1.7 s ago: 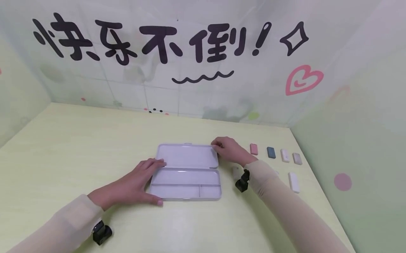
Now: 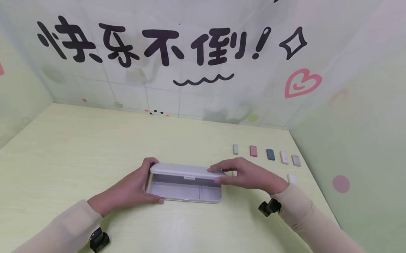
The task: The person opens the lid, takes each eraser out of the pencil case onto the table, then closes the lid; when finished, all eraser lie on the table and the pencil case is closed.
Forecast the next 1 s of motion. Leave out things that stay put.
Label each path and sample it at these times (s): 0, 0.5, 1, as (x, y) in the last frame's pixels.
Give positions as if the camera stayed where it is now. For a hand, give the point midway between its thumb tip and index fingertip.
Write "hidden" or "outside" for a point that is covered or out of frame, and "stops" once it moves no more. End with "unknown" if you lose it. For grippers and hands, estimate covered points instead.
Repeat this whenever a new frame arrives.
right hand: (213, 178) (209, 187) unknown

